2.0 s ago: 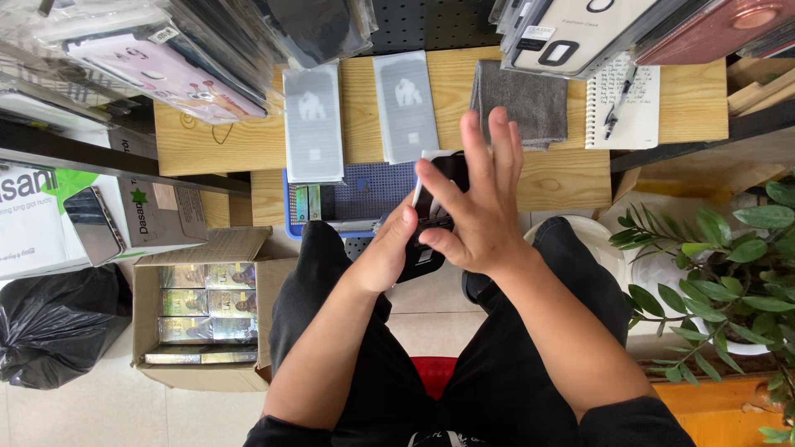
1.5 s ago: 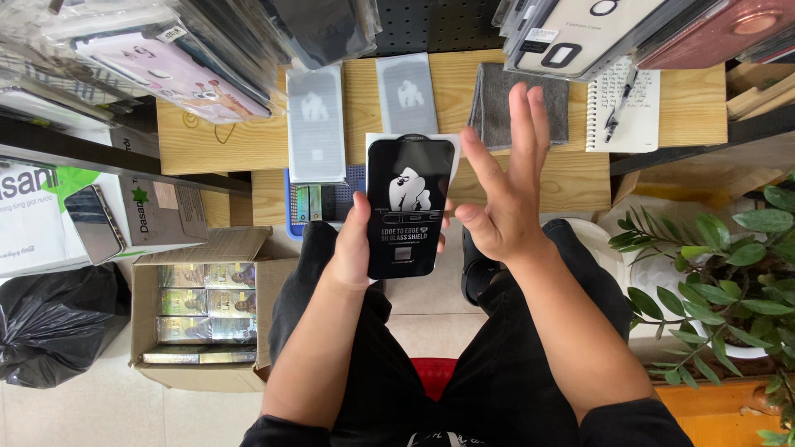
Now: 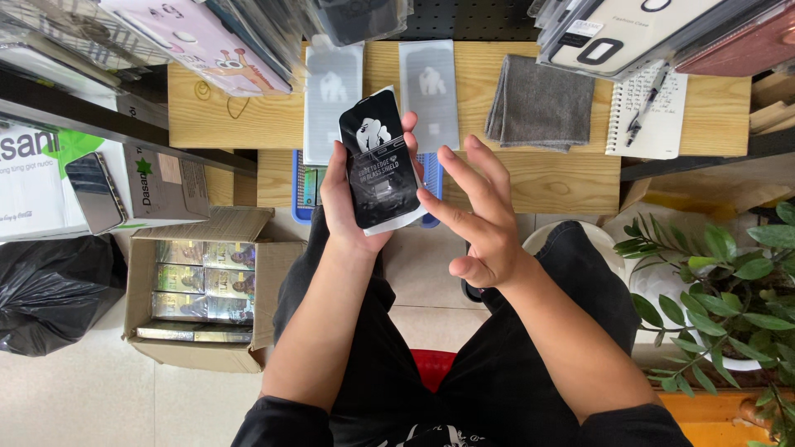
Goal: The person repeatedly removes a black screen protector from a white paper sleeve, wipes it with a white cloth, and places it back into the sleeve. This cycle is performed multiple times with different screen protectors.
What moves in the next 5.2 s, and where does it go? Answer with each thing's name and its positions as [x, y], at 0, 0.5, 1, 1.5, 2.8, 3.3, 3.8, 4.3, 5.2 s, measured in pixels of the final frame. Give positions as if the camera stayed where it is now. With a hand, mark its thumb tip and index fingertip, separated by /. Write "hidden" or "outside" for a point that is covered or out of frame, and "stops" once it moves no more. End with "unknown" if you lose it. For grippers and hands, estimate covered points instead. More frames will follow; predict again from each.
black screen protector with gorilla logo: [380, 159] [382, 163] [385, 166] [374, 165] [454, 185] [459, 187] [476, 203] [500, 190] [527, 195]
white paper sleeve: [385, 166] [385, 174] [388, 176] [377, 175] [436, 201] [444, 196] [461, 200] [474, 192] [407, 171]
left hand: [341, 137]/[394, 116] [333, 141]/[392, 122] [341, 144]/[407, 130] [323, 140]/[395, 126] [470, 233]/[442, 126] [477, 234]/[452, 127] [491, 264]/[478, 149] [496, 264]/[487, 160] [416, 185]/[404, 124]
right hand: [454, 281]/[416, 197] [431, 284]/[400, 215] [407, 290]/[377, 232] [443, 276]/[409, 215] [509, 261]/[444, 196] [509, 254]/[456, 174] [526, 230]/[489, 147] [509, 202]/[490, 118] [595, 154]/[537, 108]

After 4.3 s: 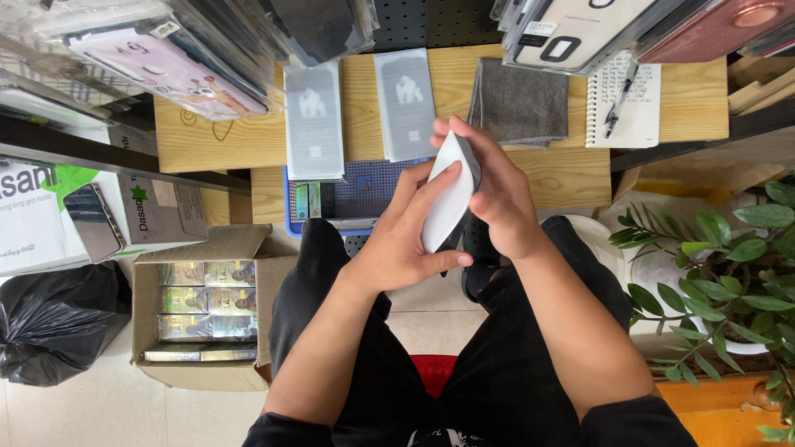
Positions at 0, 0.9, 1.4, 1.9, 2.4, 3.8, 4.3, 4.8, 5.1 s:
black screen protector with gorilla logo: [470, 192] [496, 195] [490, 190] [487, 186] [485, 191] [485, 187] [483, 183] [499, 175] [493, 182]
white paper sleeve: [446, 196] [378, 180] [388, 182] [390, 183] [392, 184] [395, 183] [399, 182] [419, 176] [415, 194]
left hand: [473, 264]/[455, 164] [385, 194]/[374, 135] [397, 197]/[389, 140] [398, 194]/[391, 140] [399, 195]/[390, 139] [401, 196]/[390, 138] [393, 187]/[403, 143] [409, 180]/[419, 171] [409, 178]/[393, 204]
right hand: [475, 204]/[455, 123] [556, 151]/[498, 110] [546, 137]/[487, 101] [540, 129]/[482, 99] [537, 144]/[483, 108] [536, 130]/[483, 100] [516, 148]/[480, 105] [547, 124]/[508, 85] [536, 136]/[493, 100]

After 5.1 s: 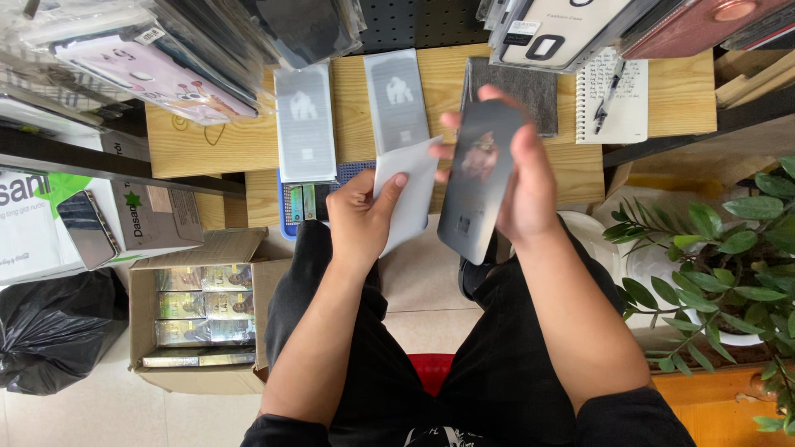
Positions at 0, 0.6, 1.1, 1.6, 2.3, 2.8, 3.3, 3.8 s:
black screen protector with gorilla logo: [479, 179] [513, 134] [523, 131] [478, 152] hidden hidden hidden hidden
white paper sleeve: [405, 192] [381, 181] [384, 177] [402, 184] [391, 182] [396, 187] [396, 193] [412, 189]
left hand: [399, 177]/[384, 203] [404, 186]/[408, 179] [406, 183]/[410, 177] [418, 189]/[422, 179] [381, 167]/[373, 161] [390, 180]/[363, 182] [390, 184]/[361, 192] [380, 186]/[376, 172]
right hand: [519, 132]/[478, 97] [592, 102]/[572, 91] [603, 107]/[597, 85] [513, 147]/[552, 105] [414, 189]/[457, 108] [442, 174]/[445, 181] [436, 176]/[445, 188] [446, 178]/[445, 164]

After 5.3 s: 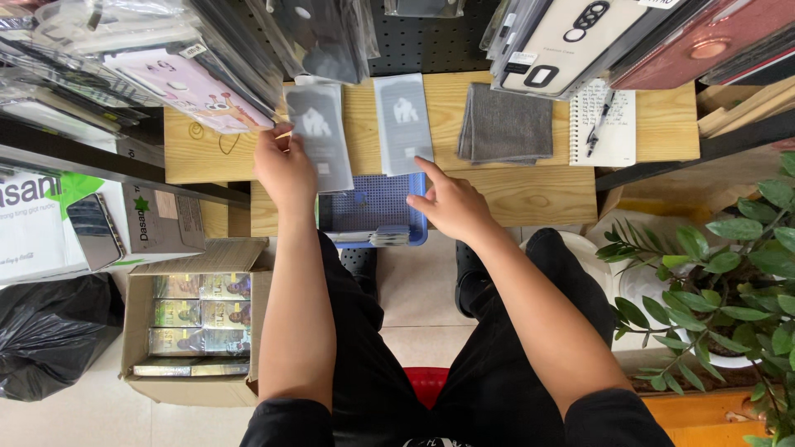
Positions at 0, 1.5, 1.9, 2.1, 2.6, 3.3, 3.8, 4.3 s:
black screen protector with gorilla logo: hidden [410, 135] [407, 151] [395, 162] [388, 189] [372, 160] [450, 214] [538, 151]
white paper sleeve: [404, 123] [407, 135] [404, 150] [392, 160] [384, 193] [372, 197] [447, 241] [464, 265]
left hand: [293, 139]/[290, 129] [413, 187]/[393, 157] [396, 148]/[393, 143] [394, 147]/[398, 150] [336, 149]/[403, 118] [335, 149]/[416, 149] [410, 187]/[483, 205] [450, 244]/[507, 248]
right hand: [411, 201]/[416, 162] [421, 180]/[431, 174] [428, 200]/[428, 199] [417, 211]/[416, 206] [392, 247]/[390, 237] [412, 231]/[409, 213] [498, 193]/[445, 131] [623, 119]/[578, 62]

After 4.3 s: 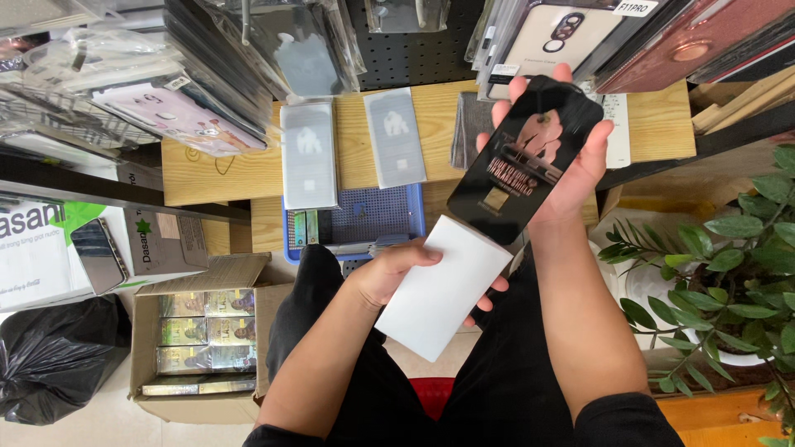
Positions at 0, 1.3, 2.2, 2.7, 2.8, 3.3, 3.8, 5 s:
black screen protector with gorilla logo: [524, 161] [403, 235] [401, 234] [379, 223] [368, 217] [332, 201] [395, 226] [328, 204]
white paper sleeve: [443, 288] [405, 239] [401, 233] [374, 218] [363, 212] [333, 193] [392, 223] [330, 198]
left hand: [438, 260]/[499, 260] [359, 196]/[428, 168] [363, 186]/[422, 166] [332, 174]/[394, 160] [316, 165]/[382, 149] [281, 165]/[321, 124] [354, 172]/[416, 169] [272, 171]/[307, 124]
right hand: [606, 126]/[558, 72] [479, 165]/[460, 144] [421, 240]/[418, 160] [399, 261]/[379, 200] [392, 274]/[365, 222] [373, 322]/[339, 275] [410, 232]/[400, 165] [374, 308]/[343, 255]

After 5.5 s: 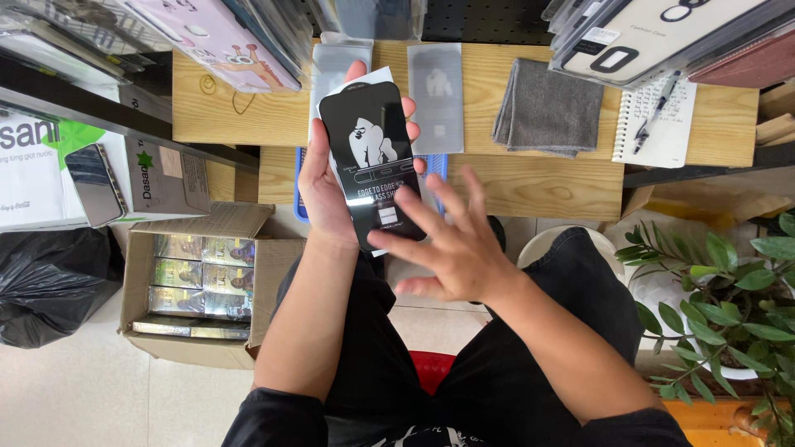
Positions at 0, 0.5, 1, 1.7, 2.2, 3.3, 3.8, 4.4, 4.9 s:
black screen protector with gorilla logo: [374, 166] [415, 187] [446, 210] [445, 213] [448, 207] [462, 215] [457, 209] [446, 208] [419, 195]
white paper sleeve: [375, 160] [413, 183] [450, 207] [449, 208] [452, 206] [452, 201] [451, 193] [447, 202] [430, 188]
left hand: [315, 119]/[359, 69] [374, 138]/[432, 103] [415, 153]/[478, 140] [423, 155]/[480, 146] [422, 149]/[481, 139] [454, 176]/[493, 149] [432, 187]/[474, 156] [408, 141]/[477, 158] [394, 139]/[438, 135]
right hand: [398, 295]/[372, 238] [397, 285]/[370, 234] [470, 226]/[457, 148] [475, 219]/[471, 133] [518, 168]/[537, 211] [462, 242]/[451, 164] [509, 220]/[479, 153] [510, 205]/[488, 135] [470, 229]/[453, 149]

